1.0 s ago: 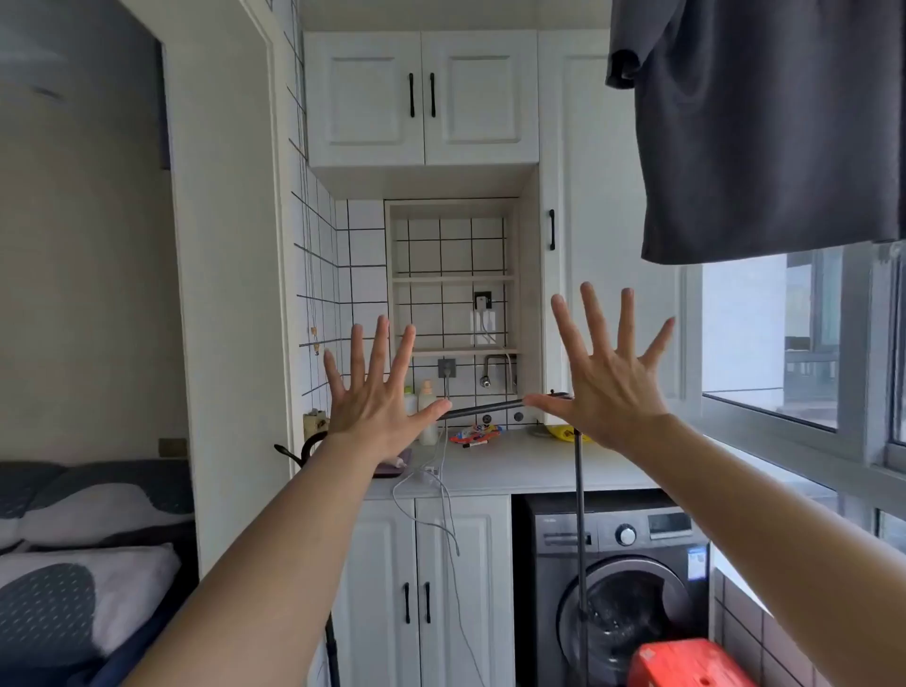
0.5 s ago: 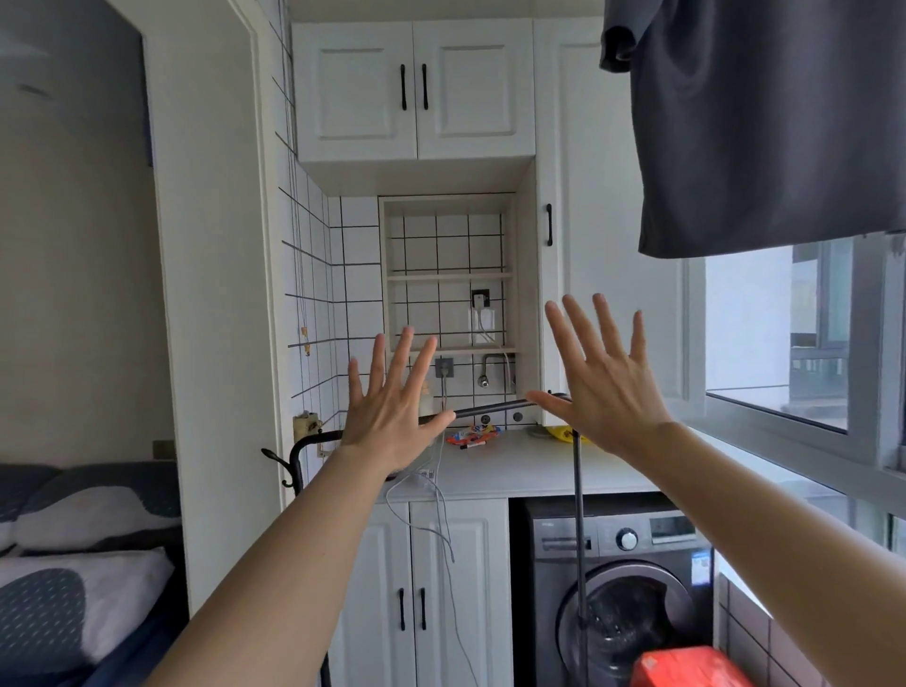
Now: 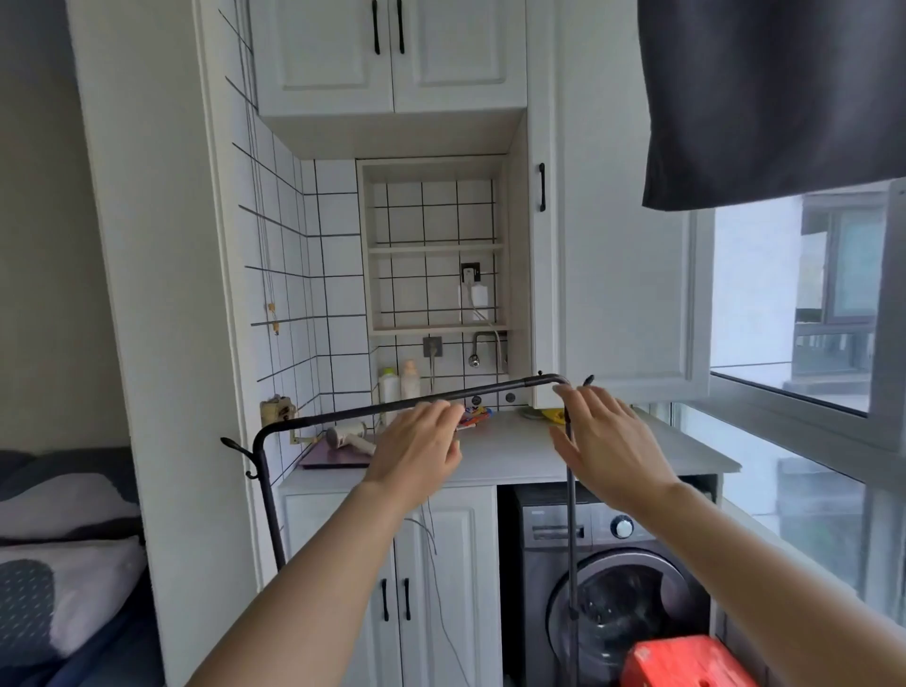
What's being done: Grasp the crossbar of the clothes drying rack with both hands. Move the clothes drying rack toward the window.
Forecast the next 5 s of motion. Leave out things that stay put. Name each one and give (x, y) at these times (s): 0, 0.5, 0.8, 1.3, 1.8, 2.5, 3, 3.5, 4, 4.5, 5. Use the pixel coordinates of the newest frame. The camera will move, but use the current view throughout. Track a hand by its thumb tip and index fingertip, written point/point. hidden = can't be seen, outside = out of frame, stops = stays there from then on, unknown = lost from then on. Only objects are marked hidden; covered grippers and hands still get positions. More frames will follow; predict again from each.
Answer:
black metal clothes drying rack: (418, 401) (418, 401) (418, 401) (447, 390) (438, 395) (422, 403) (440, 434) (463, 496) outside hidden hidden
left hand: (453, 440)/(458, 410) (461, 405)/(466, 385) (479, 393)/(486, 374) (517, 391)/(514, 378) (496, 411)/(502, 396) (512, 412)/(509, 406) (544, 447)/(535, 435) (623, 507)/(615, 485) outside/(848, 684) unknown
right hand: (551, 427)/(558, 386) (539, 409)/(540, 393) (535, 390)/(537, 375) (550, 384)/(549, 376) (549, 387)/(554, 382) (561, 406)/(573, 405) (609, 446)/(627, 446) (741, 501)/(772, 510) outside unknown

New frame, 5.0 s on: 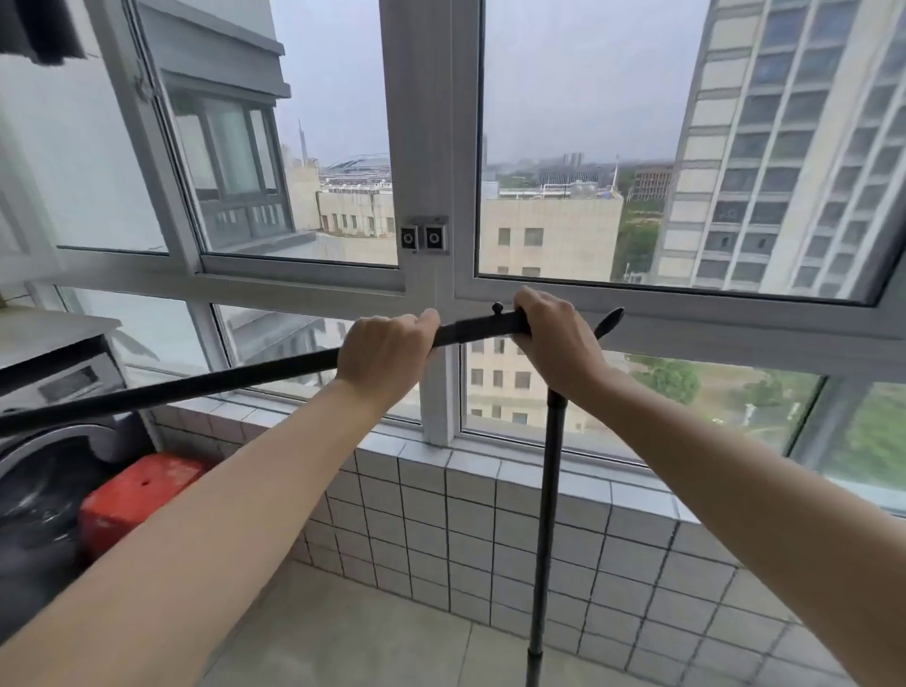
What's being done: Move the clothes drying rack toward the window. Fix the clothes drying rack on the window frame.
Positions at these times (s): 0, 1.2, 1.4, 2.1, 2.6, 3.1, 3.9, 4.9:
black metal clothes drying rack: (255, 374) (684, 343) (718, 340) (770, 340) (735, 352) (794, 347) (730, 349) (666, 317)
left hand: (429, 338)/(412, 342) (812, 320)/(812, 321) (855, 318)/(851, 320) outside (779, 353)/(793, 329) (563, 381)/(570, 353) (455, 388)/(458, 374) (466, 321)/(464, 321)
right hand: (513, 325)/(523, 324) outside outside outside outside (681, 365)/(658, 335) (529, 369)/(533, 354) (513, 312)/(517, 306)

